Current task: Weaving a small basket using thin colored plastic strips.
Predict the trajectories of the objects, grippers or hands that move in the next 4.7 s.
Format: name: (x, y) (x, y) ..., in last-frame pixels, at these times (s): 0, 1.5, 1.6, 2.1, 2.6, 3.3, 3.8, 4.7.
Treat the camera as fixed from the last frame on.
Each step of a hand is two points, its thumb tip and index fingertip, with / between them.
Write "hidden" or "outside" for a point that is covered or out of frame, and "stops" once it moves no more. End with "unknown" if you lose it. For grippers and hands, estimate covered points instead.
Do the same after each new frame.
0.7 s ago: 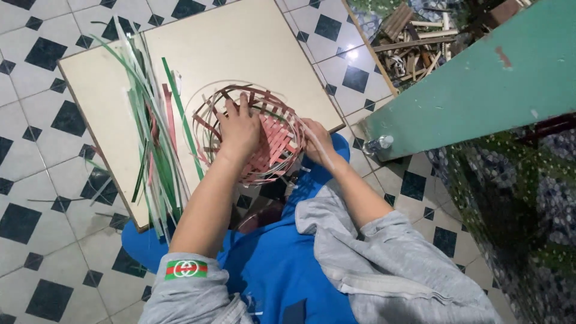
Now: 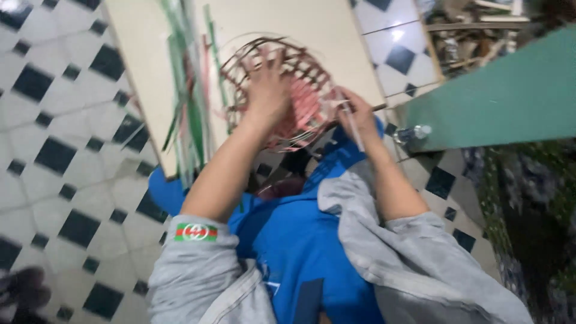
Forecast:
white plastic weaving strip: (350, 121) (334, 120) (339, 126) (354, 124) stops
left hand: (288, 91)/(288, 84) (301, 129)/(307, 114) (297, 128)/(303, 115) (297, 130)/(301, 119) (296, 129)/(303, 112) (294, 131)/(304, 113) (296, 130)/(304, 114) (285, 121)/(308, 107)
right hand: (338, 108)/(338, 88) (334, 114)/(330, 112) (335, 119)/(335, 119) (337, 98)/(337, 92) (335, 95)/(337, 93) (336, 104)/(340, 104) (338, 98)/(338, 99) (338, 100)/(340, 107)

